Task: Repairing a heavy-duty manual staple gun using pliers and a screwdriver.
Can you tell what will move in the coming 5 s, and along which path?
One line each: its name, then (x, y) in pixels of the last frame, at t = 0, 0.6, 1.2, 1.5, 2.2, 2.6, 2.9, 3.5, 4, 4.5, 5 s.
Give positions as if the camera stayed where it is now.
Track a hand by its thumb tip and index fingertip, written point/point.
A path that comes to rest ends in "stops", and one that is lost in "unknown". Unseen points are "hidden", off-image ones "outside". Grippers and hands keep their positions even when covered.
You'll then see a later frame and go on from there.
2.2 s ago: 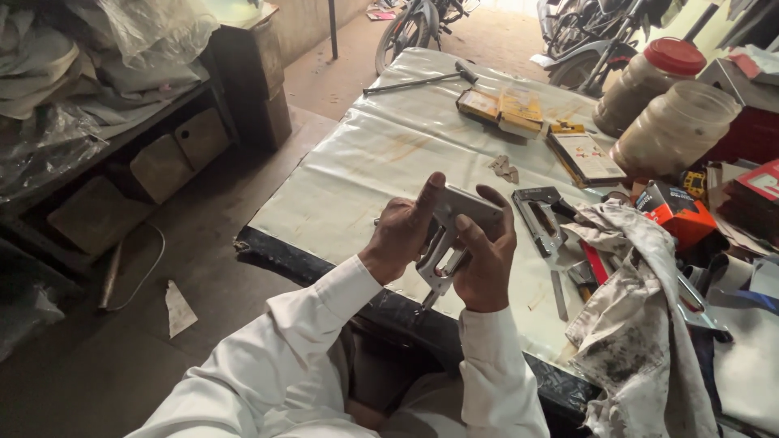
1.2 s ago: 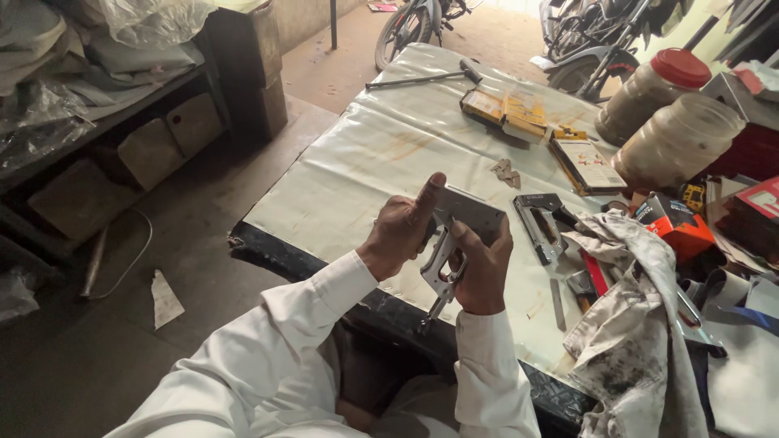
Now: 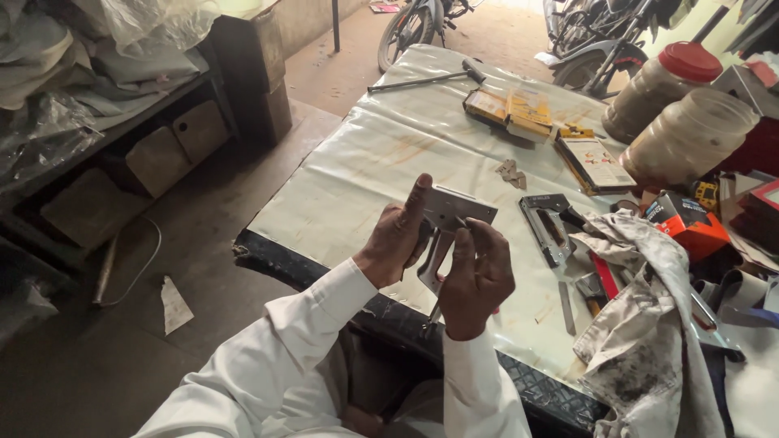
silver staple gun: (448, 231) (452, 229) (446, 227) (441, 230) (439, 237) (436, 235) (427, 249) (439, 236) (448, 241) (459, 241) (464, 243)
red-handled screwdriver: hidden (501, 307) (501, 307) (490, 292) (462, 252) (440, 241) (439, 237) (436, 229) (447, 252) (466, 270) (499, 275)
left hand: (423, 180)/(414, 229) (425, 181)/(412, 231) (417, 178)/(412, 228) (405, 174)/(411, 223) (404, 182)/(404, 233) (406, 185)/(404, 236) (416, 186)/(405, 244) (413, 183)/(416, 236) (420, 188)/(412, 244) (436, 194)/(419, 249) (442, 194)/(423, 250)
right hand: (462, 233)/(470, 223) (473, 229)/(480, 223) (476, 231)/(482, 225) (477, 255)/(484, 244) (474, 269)/(482, 256) (442, 249)/(449, 245) (431, 231)/(445, 239) (433, 236)/(444, 219) (444, 252)/(456, 237) (457, 272)/(468, 253) (479, 275)/(495, 269)

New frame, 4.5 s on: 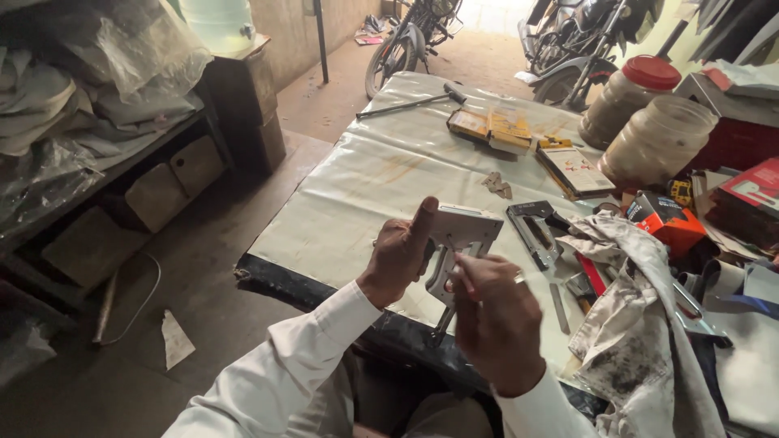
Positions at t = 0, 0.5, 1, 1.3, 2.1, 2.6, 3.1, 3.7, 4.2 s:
silver staple gun: (456, 246) (462, 247) (452, 243) (453, 248) (443, 253) (444, 254) (444, 257) (443, 262) (439, 266)
red-handled screwdriver: (459, 265) (483, 267) (559, 289) (526, 249) (501, 239) stops
left hand: (432, 203)/(419, 257) (437, 202)/(422, 257) (418, 195)/(407, 249) (424, 200)/(410, 255) (413, 203)/(400, 258) (414, 204)/(406, 257) (413, 207)/(407, 258) (415, 212)/(407, 263) (413, 216)/(406, 264)
right hand: (455, 273)/(463, 254) (476, 275)/(490, 268) (548, 275)/(555, 284) (537, 233)/(535, 251) (473, 261)/(470, 254) (473, 267)/(455, 265) (462, 269)/(452, 261) (458, 277)/(449, 268) (466, 288)/(463, 271)

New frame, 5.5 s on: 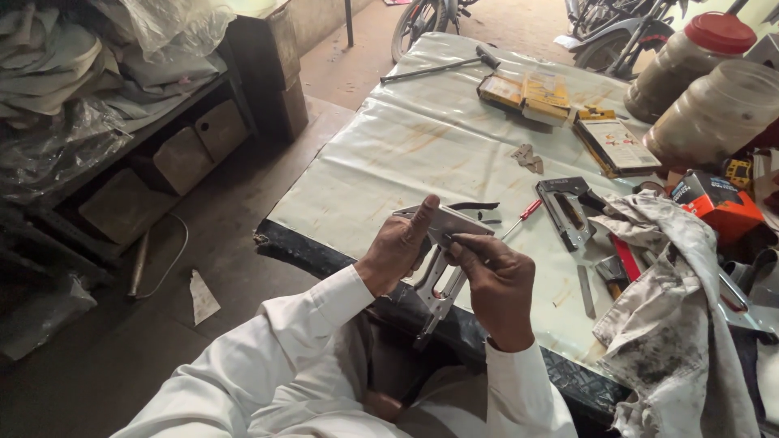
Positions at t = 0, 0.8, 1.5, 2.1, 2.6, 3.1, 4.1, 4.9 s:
silver staple gun: (447, 252) (439, 259) (489, 220) (449, 258) (438, 266) (435, 265) (432, 247) (427, 240)
left hand: (433, 200)/(433, 245) (429, 210)/(423, 257) (472, 220)/(454, 223) (458, 294)/(423, 275) (437, 307)/(412, 287) (424, 334)/(396, 281) (408, 311)/(398, 248) (378, 213)/(399, 227)
right hand: (455, 250)/(453, 239) (450, 256)/(455, 225) (471, 262)/(516, 205) (461, 304)/(447, 298) (448, 316)/(438, 301) (455, 311)/(448, 311) (444, 289)/(428, 278) (429, 283)/(418, 281)

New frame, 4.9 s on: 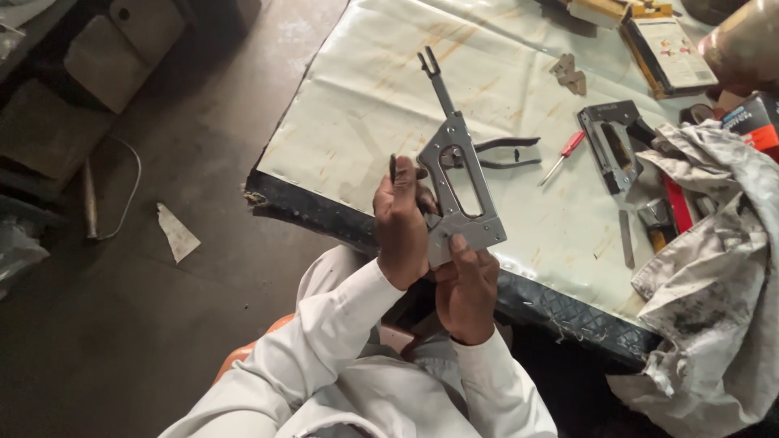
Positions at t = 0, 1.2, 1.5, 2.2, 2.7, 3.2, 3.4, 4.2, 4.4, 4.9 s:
silver staple gun: (460, 192) (450, 200) (456, 196) (462, 195) (460, 193) (460, 198) (458, 201) (463, 210) (469, 211) (475, 210)
red-handled screwdriver: (562, 157) (562, 157) (562, 157) (562, 157) (562, 157) (562, 157) (562, 157) (586, 192) (506, 261) (470, 282)
small metal pin: hidden (501, 215) (512, 193) stops
left hand: (400, 160)/(424, 175) (394, 156)/(416, 171) (413, 159)/(427, 168) (402, 155)/(425, 178) (408, 159)/(422, 183) (410, 160)/(421, 186) (411, 161)/(421, 189) (416, 165)/(429, 187) (422, 166)/(432, 191) (427, 171)/(438, 188)
right hand: (461, 243)/(447, 239) (500, 212)/(508, 195) (470, 186)/(460, 183) (474, 185)/(469, 172) (471, 181)/(473, 173) (578, 177)/(586, 173) (581, 161)/(590, 160) (595, 185)/(609, 165) (511, 260)/(551, 240) (463, 287)/(492, 291)

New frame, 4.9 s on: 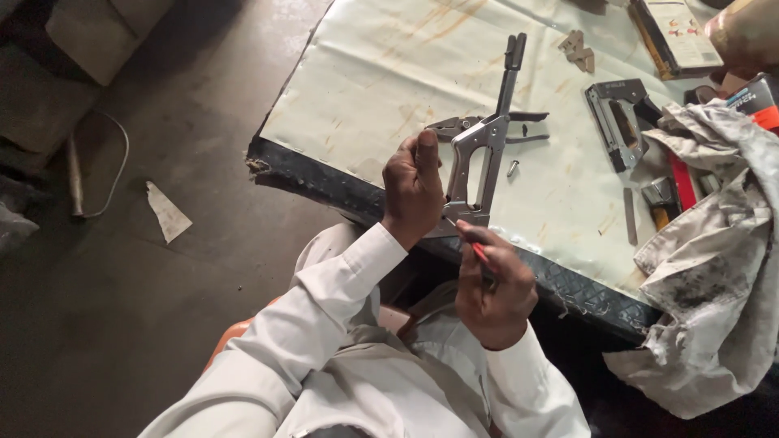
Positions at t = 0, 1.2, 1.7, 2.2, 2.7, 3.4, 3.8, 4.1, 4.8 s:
red-handled screwdriver: (472, 243) (477, 224) (453, 242) (443, 233) (452, 241) (467, 236) (457, 256) (472, 239) (479, 245)
left hand: (428, 138)/(437, 160) (432, 145)/(436, 164) (446, 151)/(444, 161) (438, 144)/(440, 162) (442, 145)/(442, 155) (441, 133)/(445, 130) (443, 138)/(442, 139) (446, 140)/(444, 143) (444, 142)/(439, 149)
right hand: (466, 249)/(494, 250) (470, 228)/(492, 225) (457, 277)/(454, 265) (446, 242)/(452, 245) (446, 259)/(458, 245) (451, 232)/(466, 225) (442, 259)/(454, 249) (472, 246)/(477, 239) (482, 257)/(489, 250)

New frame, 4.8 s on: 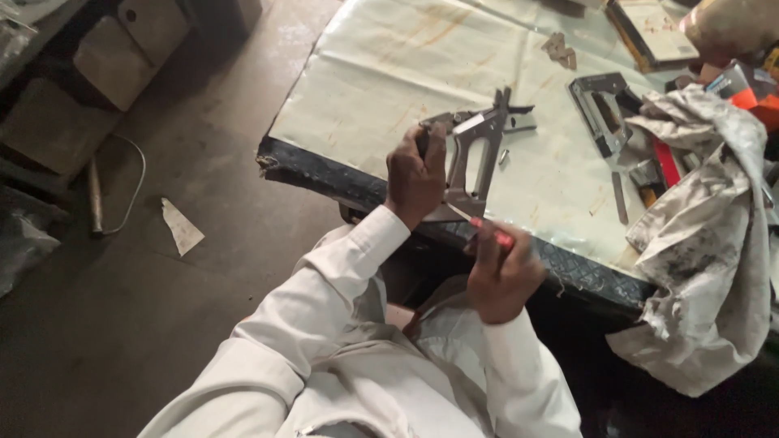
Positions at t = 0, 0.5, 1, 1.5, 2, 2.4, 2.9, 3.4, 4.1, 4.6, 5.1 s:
red-handled screwdriver: (478, 224) (464, 229) (468, 227) (514, 221) (470, 224) (462, 235) (464, 240) (561, 210) (505, 213) (456, 216) (454, 219)
left hand: (444, 131)/(439, 141) (446, 133)/(440, 139) (461, 135)/(436, 156) (463, 137)/(437, 156) (462, 135)/(438, 152) (462, 136)/(437, 156) (463, 137)/(435, 158) (461, 138)/(432, 159) (462, 137)/(434, 158) (462, 136)/(437, 155) (462, 134)/(433, 151)
right hand: (481, 232)/(487, 227) (468, 232)/(478, 229) (479, 239)/(481, 225) (524, 225)/(531, 215) (471, 236)/(479, 230) (461, 246)/(469, 238) (465, 248)/(477, 241) (581, 206)/(577, 211) (502, 240)/(503, 231) (464, 236)/(465, 225) (463, 246)/(459, 226)

